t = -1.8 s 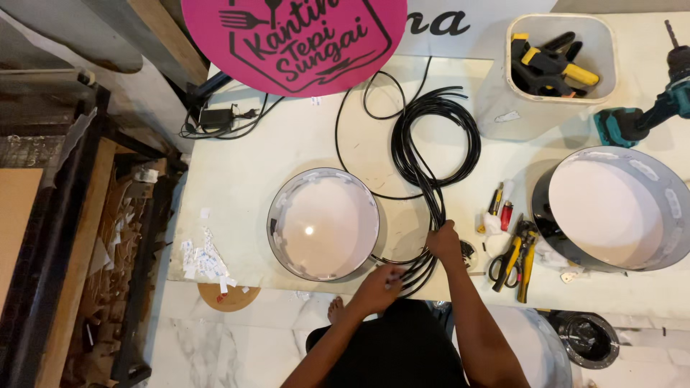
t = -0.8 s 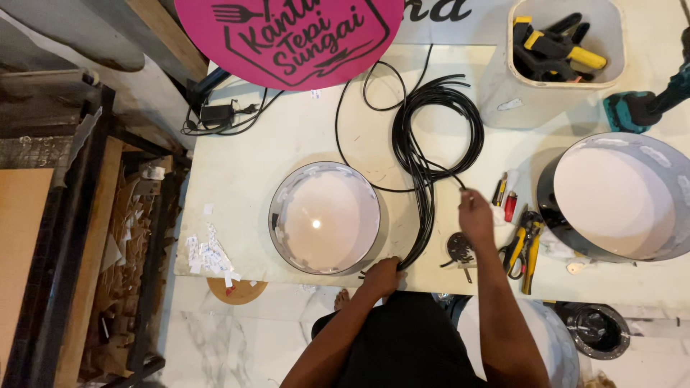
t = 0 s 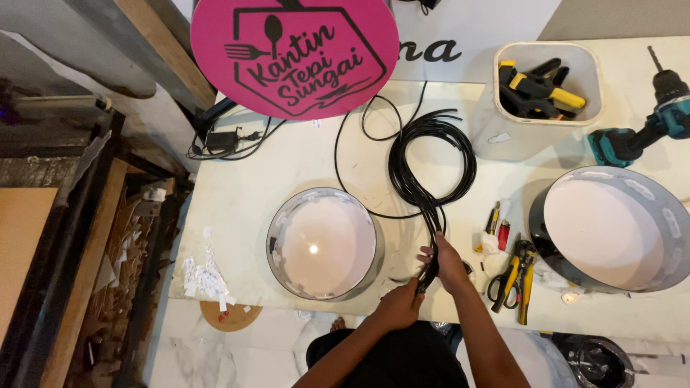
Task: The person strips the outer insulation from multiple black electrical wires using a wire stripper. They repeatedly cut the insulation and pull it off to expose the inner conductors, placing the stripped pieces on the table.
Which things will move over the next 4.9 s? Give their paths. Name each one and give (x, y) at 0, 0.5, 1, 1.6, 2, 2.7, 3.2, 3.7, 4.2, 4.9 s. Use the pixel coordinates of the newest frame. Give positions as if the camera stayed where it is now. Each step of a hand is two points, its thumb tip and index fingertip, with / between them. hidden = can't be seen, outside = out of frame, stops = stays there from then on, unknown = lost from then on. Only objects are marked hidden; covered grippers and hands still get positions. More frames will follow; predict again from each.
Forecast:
bundle of black cables: (427, 203) (416, 199) (402, 199) (407, 189) (437, 173) (455, 185) (445, 156) (441, 153) (411, 174) (400, 181)
left hand: (424, 297)/(418, 291) (396, 278)/(418, 264) (414, 274)/(410, 264) (387, 283)/(377, 277) (397, 289)/(394, 276) (412, 293)/(410, 288) (406, 300)/(404, 294) (412, 279)/(408, 281) (415, 268)/(418, 273) (404, 248)/(420, 259)
right hand: (440, 232)/(430, 239) (425, 227)/(425, 237) (406, 229)/(407, 234) (395, 146)/(400, 155) (427, 137)/(422, 144) (443, 141)/(450, 144) (458, 87)/(460, 82) (434, 82)/(436, 87) (403, 151)/(406, 149) (420, 231)/(420, 232)

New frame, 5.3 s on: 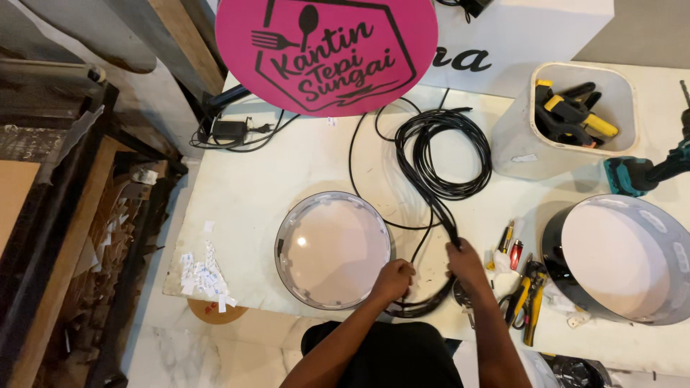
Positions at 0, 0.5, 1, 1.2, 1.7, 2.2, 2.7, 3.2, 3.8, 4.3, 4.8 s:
single black cable: (416, 253) (411, 257) (414, 263) (413, 262) (403, 255) (413, 266) (422, 272) (423, 271) (421, 271) (412, 257) (419, 251)
thin cutter blade: hidden hidden hidden hidden hidden hidden (473, 317) (462, 317) (437, 256) (429, 243) (437, 271)
left hand: (411, 267)/(415, 274) (402, 277)/(408, 276) (416, 297)/(412, 283) (408, 283)/(413, 271) (411, 261)/(416, 266) (422, 270)/(415, 270) (421, 274)/(424, 277) (420, 272)/(418, 276) (421, 275)/(417, 271) (414, 262)/(409, 261) (417, 258)/(413, 255)
right hand: (449, 243)/(453, 240) (448, 239)/(443, 239) (431, 254)/(445, 249) (431, 258)/(455, 244) (419, 270)/(430, 245) (471, 319)/(470, 305) (480, 316)/(482, 315) (459, 326)/(467, 331) (440, 272)/(442, 265) (429, 258)/(431, 260) (429, 268)/(432, 266)

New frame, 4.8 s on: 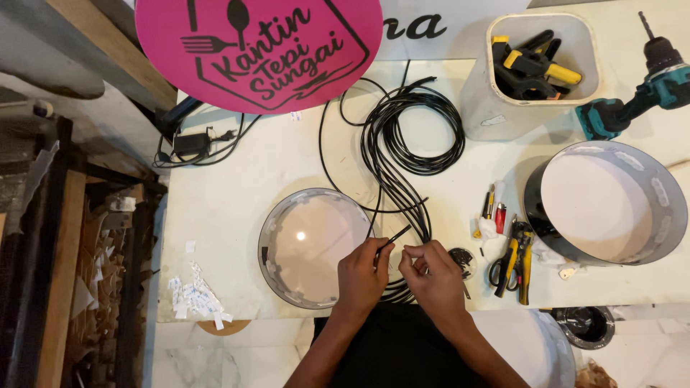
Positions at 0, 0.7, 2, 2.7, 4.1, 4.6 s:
single black cable: (392, 239) (396, 237) (407, 246) (409, 247) (395, 235) (387, 236)
thin cutter blade: (413, 257) (411, 258) (414, 243) (441, 225) (445, 231) (445, 231)
left hand: (391, 247)/(387, 245) (390, 245)/(387, 243) (405, 251)/(410, 261) (405, 254)/(405, 256) (390, 243)/(399, 238) (392, 237)/(379, 240)
right hand: (405, 255)/(407, 253) (404, 255)/(408, 256) (403, 236)/(404, 237) (454, 231)/(455, 234) (395, 239)/(392, 218) (401, 238)/(390, 232)

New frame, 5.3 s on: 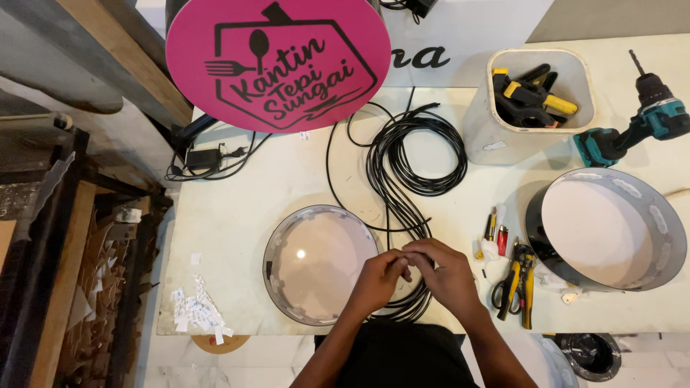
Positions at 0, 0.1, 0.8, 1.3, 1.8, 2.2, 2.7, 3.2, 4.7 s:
single black cable: (405, 254) (407, 253) (400, 256) (391, 256) (394, 255) (394, 247) (406, 254) (407, 257) (418, 274)
left hand: (405, 260)/(414, 262) (405, 256)/(414, 261) (401, 262)/(413, 257) (401, 260)/(391, 253) (402, 257)/(392, 254) (388, 246)/(393, 248) (399, 253)/(407, 266) (402, 261)/(405, 260) (425, 276)/(431, 277)
right hand: (410, 254)/(402, 246) (416, 248)/(411, 241) (402, 254)/(399, 228) (399, 257)/(403, 233) (398, 258)/(398, 255) (410, 256)/(411, 238) (418, 240)/(408, 250) (417, 248)/(412, 240) (437, 276)/(434, 273)

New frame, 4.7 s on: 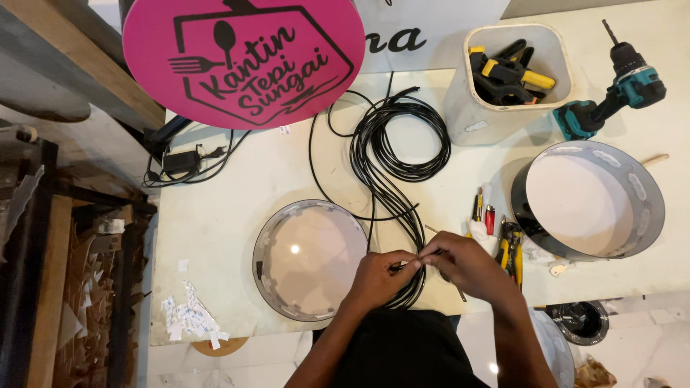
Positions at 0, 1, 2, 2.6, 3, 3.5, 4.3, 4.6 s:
single black cable: (408, 262) (391, 250) (391, 253) (388, 246) (387, 246) (396, 263) (383, 320) (365, 320)
yellow and black wire stripper: (511, 252) (512, 247) (503, 253) (500, 251) (491, 244) (495, 242) (493, 244) (493, 248)
black-handled scissors: (495, 272) (495, 272) (480, 259) (494, 273) (490, 272) (504, 272) (526, 269) (517, 269)
left hand: (414, 263)/(421, 264) (391, 252)/(390, 253) (389, 256)/(390, 259) (390, 252)/(388, 247) (385, 250)/(385, 249) (396, 256)/(401, 264) (392, 337)/(378, 319) (363, 327)/(364, 326)
right hand: (426, 261)/(423, 259) (496, 262)/(521, 265) (497, 260)/(506, 265) (498, 251)/(496, 253) (484, 250)/(481, 250) (489, 246)/(499, 251) (491, 261)/(504, 257) (463, 259)/(467, 251)

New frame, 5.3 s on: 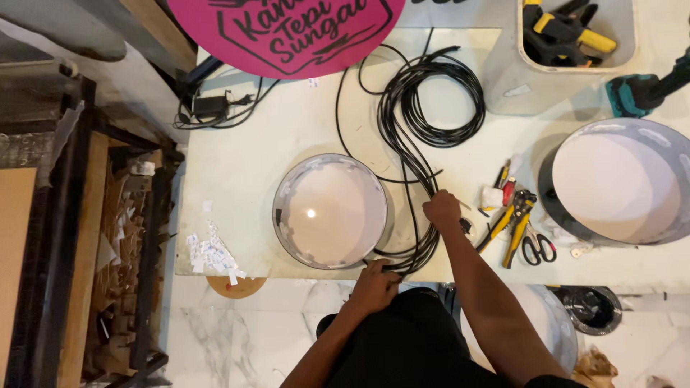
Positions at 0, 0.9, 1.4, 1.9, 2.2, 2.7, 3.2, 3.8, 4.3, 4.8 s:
single black cable: (390, 272) (383, 285) (386, 287) (386, 287) (386, 287) hidden hidden hidden hidden hidden
single black cable: hidden hidden hidden (402, 243) (400, 241) (411, 248) (418, 230) (391, 195) (413, 204) (418, 207)
thin cutter blade: (465, 205) (465, 205) (465, 205) (465, 205) (465, 205) (465, 205) (465, 205) (451, 199) (455, 186) (437, 210)
left hand: (397, 285)/(398, 280) (398, 261)/(394, 259) (376, 265)/(374, 265) (397, 248)/(400, 239) (388, 237)/(396, 236) (407, 275)/(404, 250) (423, 241)/(421, 238) (393, 202)/(401, 195) (409, 209)/(410, 205) (417, 209)/(416, 207)
right hand: (429, 206)/(437, 205) (427, 189)/(428, 193) (422, 238)/(419, 233) (387, 254)/(392, 260) (393, 267)/(392, 253) (423, 251)/(420, 245) (424, 221)/(419, 222) (457, 207)/(464, 207) (456, 195)/(458, 198) (436, 216)/(436, 210)

